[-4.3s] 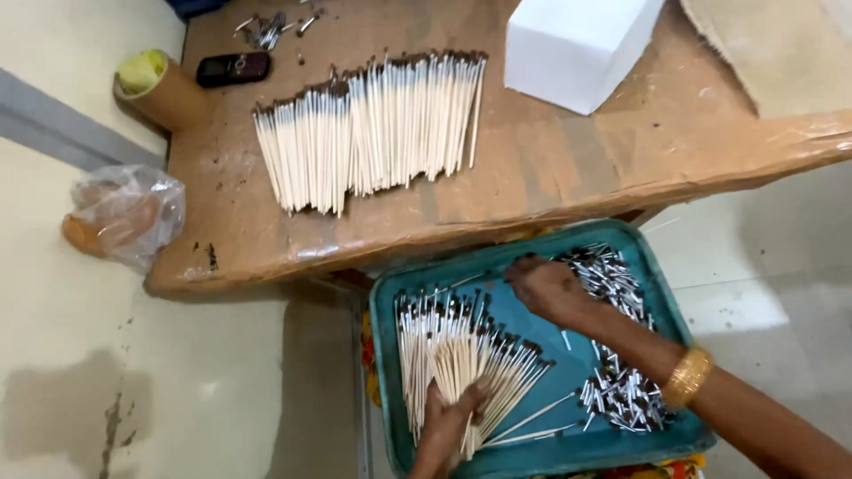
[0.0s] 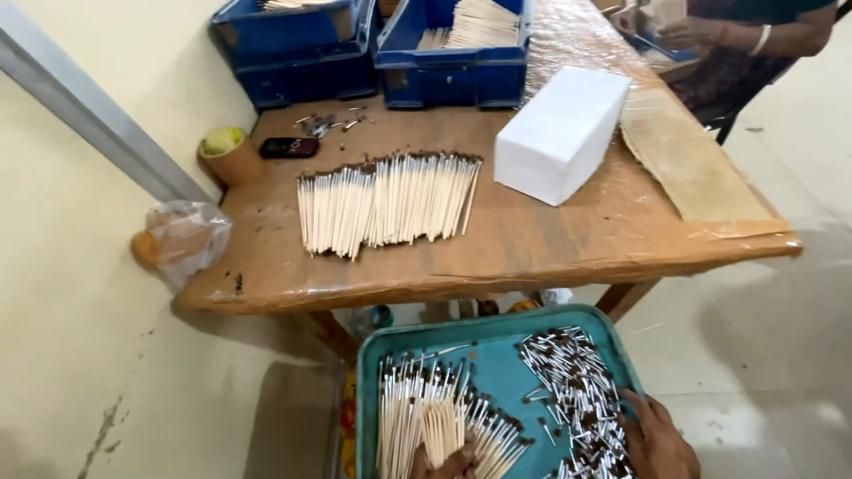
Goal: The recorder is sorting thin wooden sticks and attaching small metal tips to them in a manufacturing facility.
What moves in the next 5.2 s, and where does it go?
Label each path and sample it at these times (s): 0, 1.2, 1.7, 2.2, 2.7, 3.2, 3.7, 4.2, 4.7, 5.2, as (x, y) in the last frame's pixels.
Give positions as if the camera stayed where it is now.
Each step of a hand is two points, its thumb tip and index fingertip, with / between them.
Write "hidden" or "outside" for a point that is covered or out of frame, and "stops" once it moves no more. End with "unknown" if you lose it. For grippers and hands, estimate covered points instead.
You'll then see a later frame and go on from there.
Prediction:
bundle of thin wooden sticks: (442, 436) hidden hidden hidden (440, 401) (445, 395) (432, 418) (422, 407) (442, 414) (423, 432)
right hand: (623, 420)/(626, 391) (561, 401)/(557, 386) (563, 400)/(566, 377) (565, 385)/(555, 355) (522, 365)/(521, 366) (521, 356)/(518, 359) (513, 369)/(515, 365) (501, 357)/(500, 355) (504, 381)/(506, 387) (519, 376)/(510, 363)

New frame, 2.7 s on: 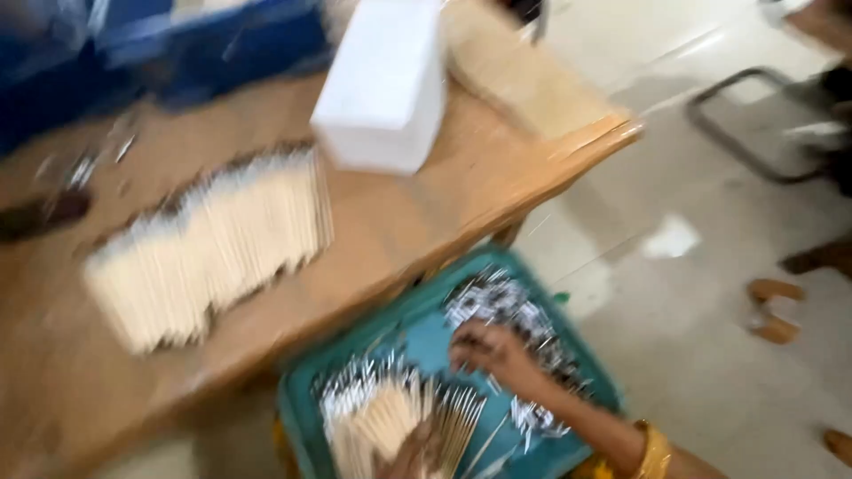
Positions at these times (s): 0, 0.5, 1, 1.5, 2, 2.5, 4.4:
bundle of thin wooden sticks: (391, 423) (393, 434) (391, 454) (375, 451) (398, 453) (389, 462) hidden
left hand: (438, 460)/(452, 456) (417, 424)/(417, 416) (399, 460)/(394, 447) (403, 439)/(405, 427) (418, 444)/(413, 430) (409, 461)/(412, 462) unknown
right hand: (455, 351)/(454, 350) (450, 346)/(449, 350) (448, 350)/(448, 344) (432, 350)/(430, 348) (445, 372)/(449, 376) (456, 353)/(443, 343) unknown

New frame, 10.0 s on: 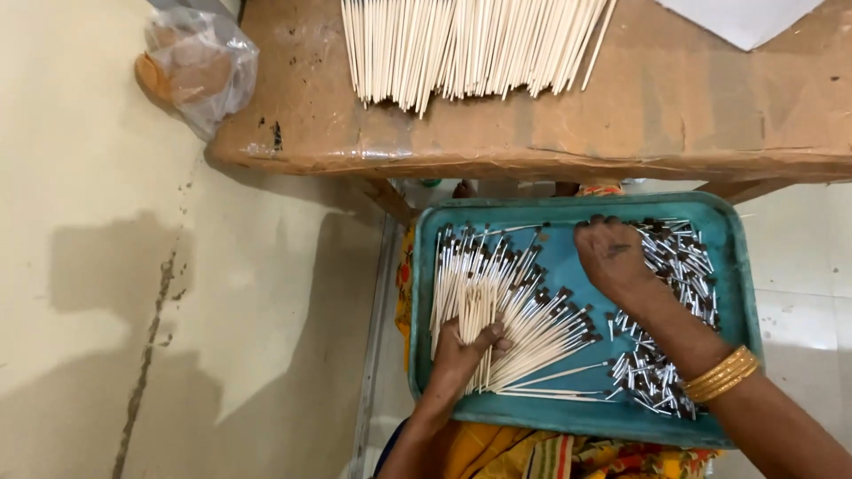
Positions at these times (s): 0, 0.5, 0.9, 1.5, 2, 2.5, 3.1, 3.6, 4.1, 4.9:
bundle of thin wooden sticks: (477, 317) (522, 317) (529, 324) (479, 333) (524, 323) (517, 344) (528, 319) (532, 325) (531, 362) (520, 333)
left hand: (498, 324)/(502, 320) (550, 323)/(556, 313) (562, 334)/(567, 327) (499, 342)/(499, 343) (557, 331)/(562, 324) (526, 358)/(526, 339) (557, 332)/(558, 324) (568, 342)/(569, 334) (523, 373)/(534, 350) (551, 342)/(558, 333)
right hand: (588, 247)/(591, 242) (608, 267)/(604, 263) (613, 286)/(613, 292) (604, 248)/(598, 234) (619, 278)/(612, 278) (600, 276)/(601, 278) (622, 271)/(614, 271) (609, 298)/(606, 309) (571, 302)/(562, 286) (613, 287)/(603, 290)

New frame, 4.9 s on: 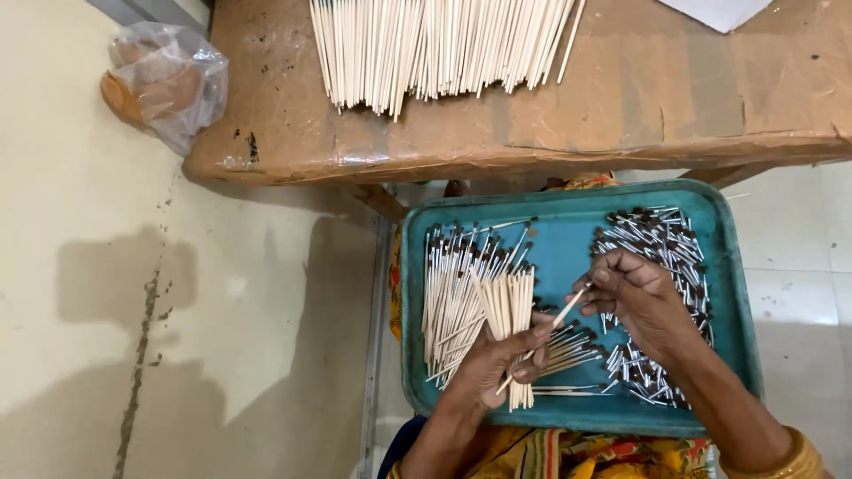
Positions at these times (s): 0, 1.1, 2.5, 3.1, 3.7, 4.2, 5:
bundle of thin wooden sticks: (510, 322) (485, 328) (474, 325) (512, 320) (517, 331) (483, 335) (528, 323)
left hand: (540, 330)/(547, 320) (507, 334)/(513, 330) (496, 334)/(500, 335) (540, 331)/(544, 324) (544, 346)/(546, 340) (501, 343)/(504, 343) (557, 336)/(556, 335)
right hand: (601, 271)/(592, 275) (617, 241)/(616, 232) (574, 253)/(575, 242) (604, 277)/(592, 280) (587, 301)/(580, 312) (606, 255)/(597, 242) (594, 288)/(594, 295)

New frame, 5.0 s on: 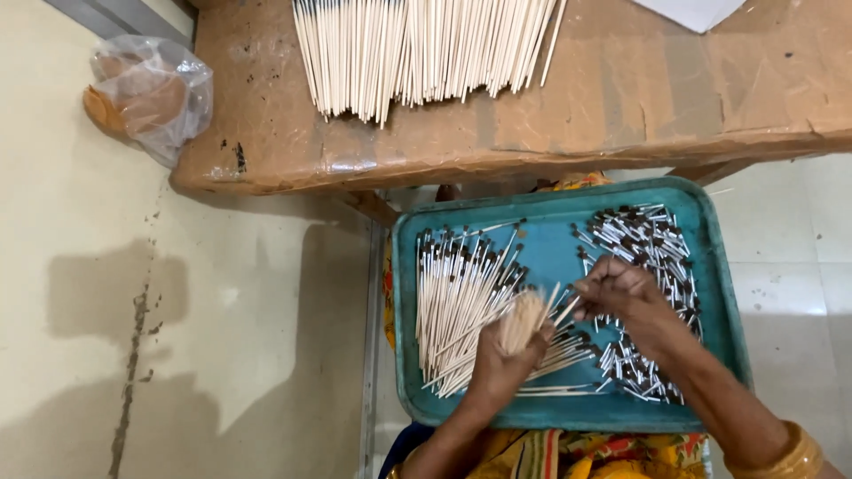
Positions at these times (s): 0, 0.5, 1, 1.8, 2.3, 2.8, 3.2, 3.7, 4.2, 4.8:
bundle of thin wooden sticks: (520, 323) (482, 329) (506, 319) (485, 327) (496, 326) (527, 358) (532, 343) (478, 328) (503, 327) (527, 357)
left hand: (549, 334)/(548, 334) (498, 338)/(488, 316) (537, 330)/(544, 319) (506, 333)/(493, 327) (529, 344)/(533, 338) (528, 362)/(532, 337) (518, 365)/(521, 336) (495, 339)/(496, 326) (534, 337)/(546, 329) (512, 371)/(525, 334)
right hand: (583, 286)/(584, 293) (589, 246)/(581, 229) (593, 271)/(589, 277) (561, 262)/(558, 260) (582, 288)/(581, 296) (578, 311)/(571, 310) (609, 289)/(615, 274) (583, 250)/(580, 242) (600, 272)/(594, 273) (560, 292)/(568, 296)

